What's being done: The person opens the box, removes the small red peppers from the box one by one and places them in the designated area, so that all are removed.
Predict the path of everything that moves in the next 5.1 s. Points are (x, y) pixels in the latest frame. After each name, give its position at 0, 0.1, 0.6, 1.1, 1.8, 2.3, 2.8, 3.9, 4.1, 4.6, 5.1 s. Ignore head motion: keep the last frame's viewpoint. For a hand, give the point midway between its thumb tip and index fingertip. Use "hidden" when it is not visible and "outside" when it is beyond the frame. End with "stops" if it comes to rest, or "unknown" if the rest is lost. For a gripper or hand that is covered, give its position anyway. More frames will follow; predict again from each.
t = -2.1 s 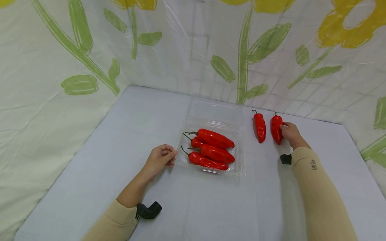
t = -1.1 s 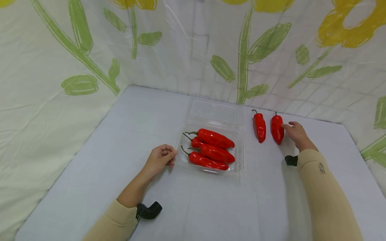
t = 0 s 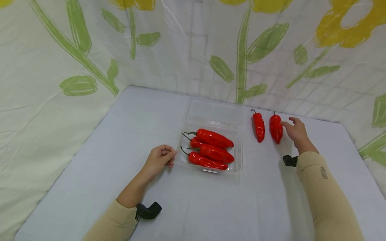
right hand: (285, 118) (286, 117) (284, 114) (268, 110) (249, 112) (236, 114) (223, 116) (202, 129) (202, 130) (201, 135) (201, 135)

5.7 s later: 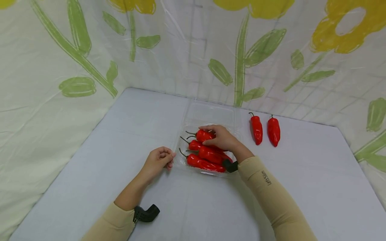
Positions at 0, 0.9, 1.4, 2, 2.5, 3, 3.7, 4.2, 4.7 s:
red pepper: (210, 138) (209, 134) (212, 133) (219, 130) (223, 129) (237, 127) (253, 128) (266, 130) (276, 128)
right hand: (198, 136) (199, 130) (203, 128) (213, 125) (217, 123) (230, 119) (249, 119) (263, 120) (273, 119)

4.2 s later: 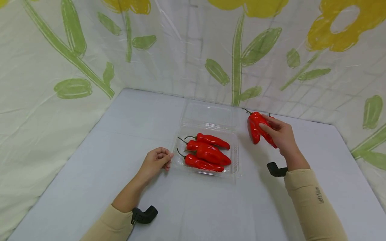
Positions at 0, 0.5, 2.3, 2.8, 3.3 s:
red pepper: (263, 129) (273, 128) hidden (295, 132) (293, 132)
right hand: (260, 119) (270, 118) unknown

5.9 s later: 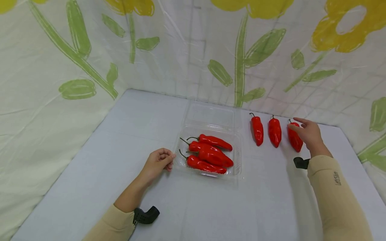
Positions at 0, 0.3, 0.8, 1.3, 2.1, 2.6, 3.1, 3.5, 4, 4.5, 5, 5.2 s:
right hand: (290, 121) (286, 120) (275, 118) (267, 118) (251, 124) (242, 128) (229, 134) (221, 139) (216, 144) (212, 148) (209, 153) (209, 155)

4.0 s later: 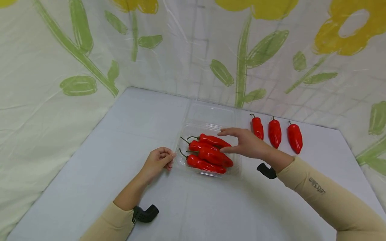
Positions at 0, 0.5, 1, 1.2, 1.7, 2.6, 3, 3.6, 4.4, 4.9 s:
red pepper: (215, 157) (215, 157) (215, 157) (215, 157) (212, 157) (212, 156) (211, 155) (210, 152) (215, 146) (224, 144)
right hand: (217, 143) (213, 147) (210, 153) (210, 155) (208, 158) (207, 158) (204, 157) (203, 151) (209, 145) (217, 141)

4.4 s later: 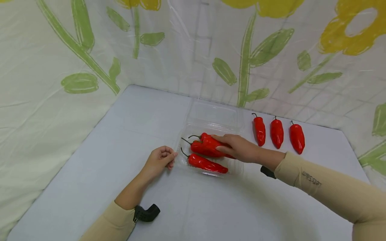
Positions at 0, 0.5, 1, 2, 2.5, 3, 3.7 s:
red pepper: (217, 145) (226, 144) (238, 140) (257, 134) (269, 129) (285, 122) (296, 124)
right hand: (211, 144) (219, 141) (232, 136) (252, 126) (265, 121) (281, 113) (295, 114)

